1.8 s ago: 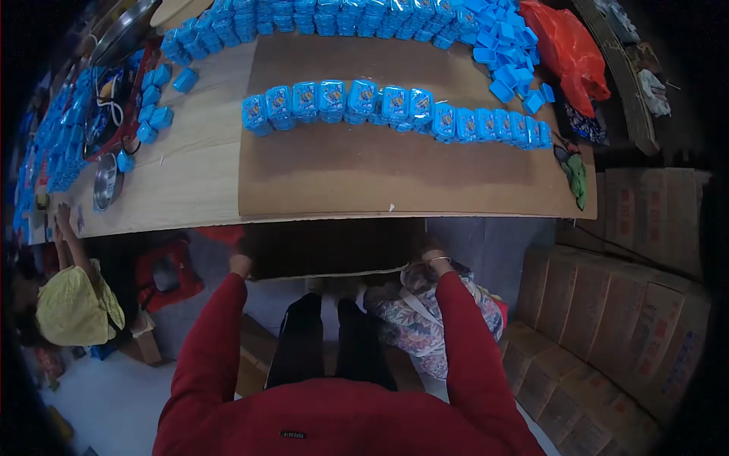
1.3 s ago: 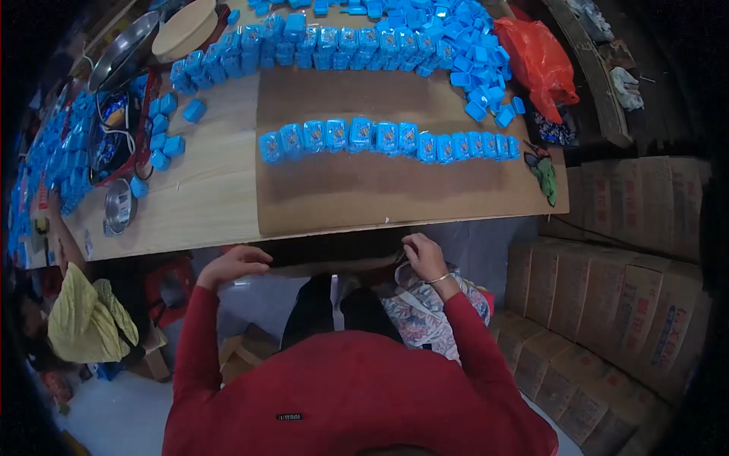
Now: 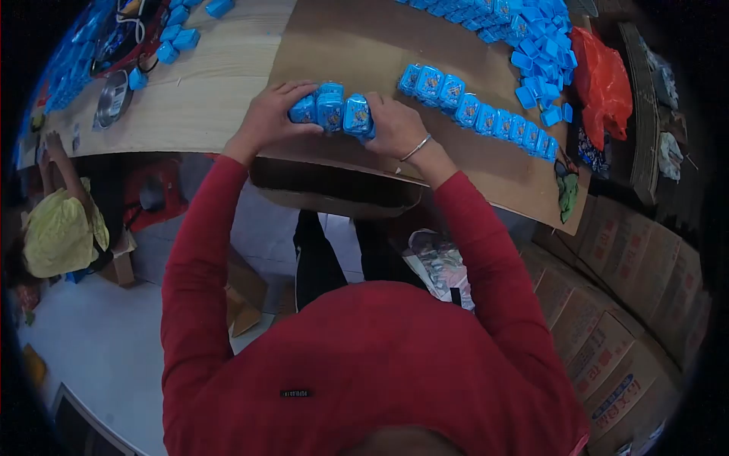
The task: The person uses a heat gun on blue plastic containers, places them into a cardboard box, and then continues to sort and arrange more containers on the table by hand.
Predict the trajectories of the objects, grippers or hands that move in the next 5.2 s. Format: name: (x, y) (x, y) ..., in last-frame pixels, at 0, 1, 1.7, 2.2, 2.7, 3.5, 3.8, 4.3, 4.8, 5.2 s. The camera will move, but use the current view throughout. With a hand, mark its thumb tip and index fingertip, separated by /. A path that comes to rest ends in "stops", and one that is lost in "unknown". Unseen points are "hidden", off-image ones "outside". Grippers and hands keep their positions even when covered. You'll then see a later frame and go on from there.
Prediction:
open cardboard box: (334, 190) (321, 215) (325, 210) (388, 217) (392, 216) (363, 233) (374, 227) (396, 212) (490, 188) hidden
bunch of wrapped blue containers: (330, 113) (327, 111) (345, 209) (345, 209) hidden hidden hidden hidden hidden hidden
bunch of wrapped blue containers: (448, 95) (448, 95) (448, 95) (448, 95) (433, 114) (395, 204) hidden hidden hidden hidden
bunch of wrapped blue containers: (526, 133) (526, 133) (526, 133) (526, 133) (526, 133) (526, 133) (526, 133) (507, 129) (521, 131) (547, 121)
left hand: (315, 128)/(314, 85) (308, 258)/(310, 254) (312, 261)/(315, 254) (377, 261)/(378, 257) (377, 244)/(377, 241) (361, 270)/(366, 265) (365, 256)/(370, 252) (380, 234)/(383, 232) (509, 142)/(496, 94) (539, 142)/(535, 103)
right hand: (370, 135)/(367, 99) (302, 78)/(291, 68) (325, 235)/(313, 220) (503, 143)/(506, 102) (462, 112)/(466, 97) (391, 199)/(377, 187) (488, 185)/(488, 176) (549, 115)/(525, 110) (560, 136)/(541, 118) (555, 140)/(555, 133)

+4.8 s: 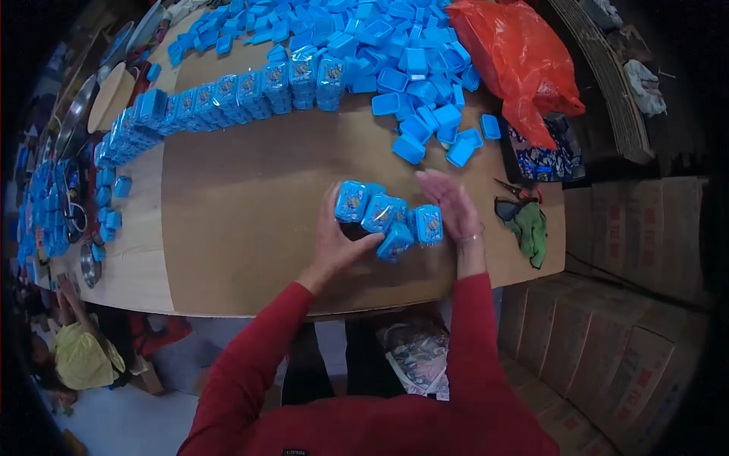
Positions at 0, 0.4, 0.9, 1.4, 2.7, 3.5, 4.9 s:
open cardboard box: (359, 312) hidden hidden hidden hidden hidden (331, 333)
bunch of wrapped blue containers: (387, 217) (436, 174) (446, 171) stops
bunch of wrapped blue containers: (303, 84) (303, 84) (303, 84) (314, 80) (319, 108) (331, 159) (311, 218)
wrapped blue container: hidden (409, 264) (396, 217) (288, 110) (288, 110) hidden hidden
left hand: (377, 238)/(338, 186) (434, 208)/(402, 161) (296, 188)/(280, 164) (278, 115)/(271, 109) (299, 136)/(283, 122) (301, 128)/(301, 109) (318, 369)/(316, 368)
right hand: (457, 186)/(428, 172) (465, 186)/(467, 174) (392, 229)/(410, 197) (352, 73)/(340, 76) (306, 68)/(296, 88) (350, 131)/(354, 126) (301, 164)/(285, 167)

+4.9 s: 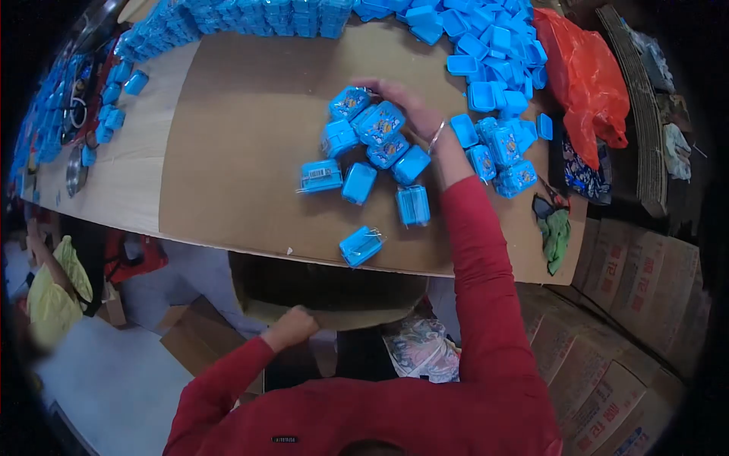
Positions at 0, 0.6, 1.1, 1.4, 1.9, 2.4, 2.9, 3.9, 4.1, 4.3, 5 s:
open cardboard box: (327, 292) (297, 308) (284, 302) (274, 300) (273, 279) (278, 281) (278, 281) (278, 289) (270, 283) (271, 283) (283, 281)
bunch of wrapped blue containers: (370, 148) (279, 298) hidden hidden hidden hidden hidden hidden hidden hidden hidden
bunch of wrapped blue containers: (298, 16) (298, 16) (298, 16) (298, 16) (298, 16) (298, 16) (322, 30) (296, 71) (283, 78) (268, 101) (285, 124)
wrapped blue container: (481, 163) (481, 163) (481, 163) (475, 158) (410, 130) (326, 118) stops
open blue plastic tray: (464, 130) (464, 130) (458, 125) (424, 120) stops
open blue plastic tray: hidden hidden hidden hidden hidden hidden hidden hidden hidden (317, 48) (332, 52)
left hand: (308, 330)/(306, 328) (271, 352)/(272, 348) (250, 346)/(253, 344) (247, 340)/(246, 339) (258, 299)/(258, 300) (265, 304)/(262, 307) (280, 297)/(280, 295) (282, 302)/(279, 298) (284, 296)/(284, 282) (281, 299)/(280, 294) (284, 305)/(279, 307)
right hand: (383, 84)/(356, 85) (249, 299)/(237, 279) (447, 136)/(455, 125) (453, 169)/(472, 148) (403, 140)/(418, 121) outside (290, 3)/(292, 14) (276, 35)/(270, 43) (252, 51)/(244, 52) (232, 82)/(225, 82) (324, 97)/(329, 75)

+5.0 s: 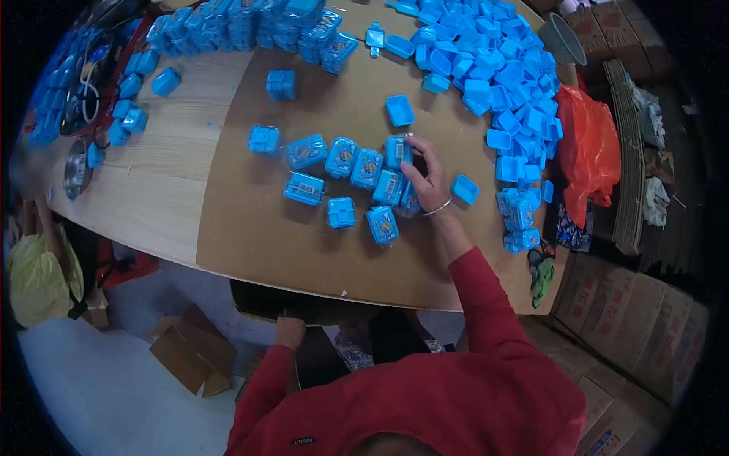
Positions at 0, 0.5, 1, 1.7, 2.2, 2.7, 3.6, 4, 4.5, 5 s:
open cardboard box: (303, 306) (282, 313) (255, 305) (291, 327) (307, 326) (287, 323) (215, 301) (216, 294) (201, 306) (194, 316)
bunch of wrapped blue containers: (355, 180) (311, 191) (285, 200) (350, 313) hidden hidden hidden hidden hidden hidden
bunch of wrapped blue containers: (290, 26) (290, 26) (290, 26) (290, 26) (290, 26) (290, 26) (302, 32) (289, 37) (278, 137) (262, 255)
wrapped blue container: (383, 226) (383, 226) (371, 248) (383, 316) hidden hidden hidden hidden hidden hidden
left hand: (303, 327)/(298, 329) (294, 350)/(295, 349) (282, 345)/(282, 346) (288, 363)/(288, 362) (293, 348)/(291, 347) (287, 350)/(284, 348) (273, 340)/(272, 342) (265, 327)/(264, 327) (253, 339)/(252, 339) (237, 353)/(236, 354)
right hand: (402, 167)/(406, 144) (309, 120)/(297, 101) (224, 159)/(216, 159) (289, 303)/(273, 287) (453, 265)/(463, 246) (392, 24)/(375, 16) outside/(276, 0) outside/(262, 9) (238, 80)/(222, 88) (183, 272)/(173, 267)

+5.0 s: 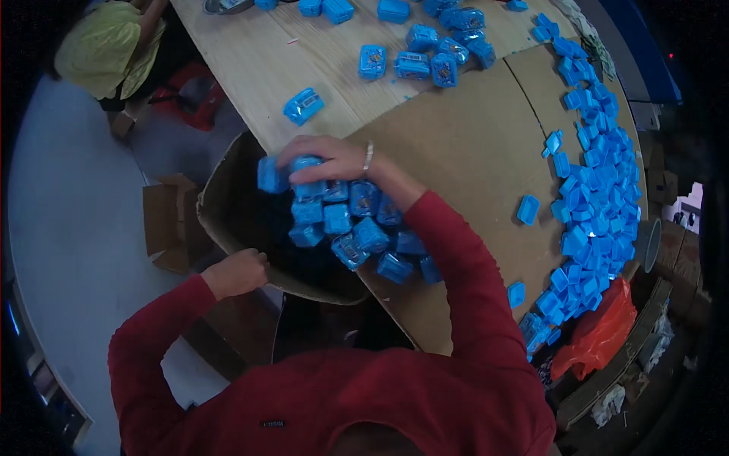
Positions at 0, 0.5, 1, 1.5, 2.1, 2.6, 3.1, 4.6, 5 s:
open cardboard box: (271, 228) (275, 234) (256, 221) (264, 210) (253, 137) stops
bunch of wrapped blue containers: (347, 217) (375, 239) (276, 219) hidden hidden hidden hidden hidden hidden
bunch of wrapped blue containers: (433, 51) (433, 51) (433, 51) (426, 45) (435, 53) (396, 73) (272, 158) hidden hidden
bunch of wrapped blue containers: hidden hidden hidden hidden hidden (487, 77) (487, 77) (391, 119) (295, 183)
left hand: (258, 278)/(255, 277) (255, 282)/(252, 281) (253, 268)/(252, 268) (269, 260)/(267, 260) (262, 166)/(261, 141) (372, 64)/(379, 33) (241, 172)/(236, 141) (390, 107)/(392, 84) (265, 188)/(267, 167)
right hand: (296, 183)/(282, 166) (434, 247)/(447, 219) (351, 159)/(358, 122) outside (464, 23)/(476, 8) (410, 54)/(412, 33) (255, 170)/(236, 149) (424, 103)/(427, 73) (293, 183)/(292, 149)

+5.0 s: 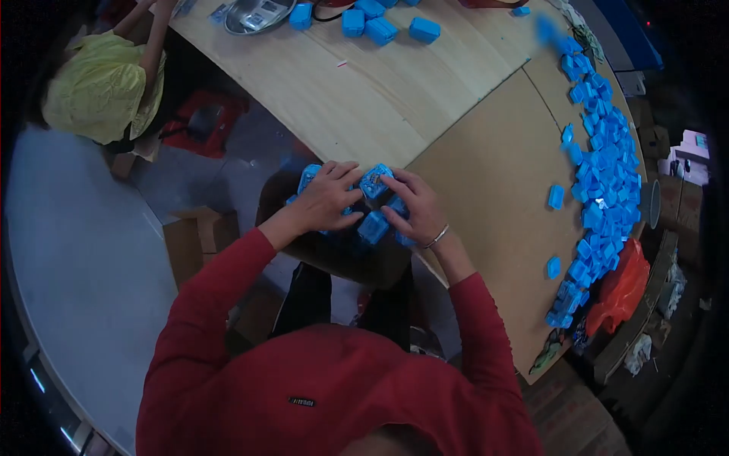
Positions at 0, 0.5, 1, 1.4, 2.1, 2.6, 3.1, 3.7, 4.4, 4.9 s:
open cardboard box: (333, 237) (335, 231) (372, 264) (440, 316) (446, 333) (446, 333) (446, 333) (373, 283) (325, 319) outside
bunch of wrapped blue containers: (566, 304) (566, 304) (566, 300) (532, 308) hidden hidden hidden hidden hidden hidden
bunch of wrapped blue containers: hidden hidden hidden (575, 302) (571, 315) (547, 324) (465, 343) hidden hidden hidden
left hand: (358, 215)/(358, 195) (299, 234)/(293, 222) (437, 290)/(433, 282) (468, 326)/(469, 315) (579, 312)/(591, 300) (550, 324)/(561, 308) (470, 345)/(476, 330) (304, 300)/(291, 298) (267, 326)/(267, 321) (152, 455)/(152, 449)
right hand: (389, 208)/(387, 178) (393, 292)/(393, 279) (564, 317)/(581, 314) (543, 317)/(557, 305) (552, 328)/(572, 323) (535, 332)/(553, 321) (458, 357)/(474, 340) (422, 300)/(436, 284) (390, 324)/(397, 321) outside

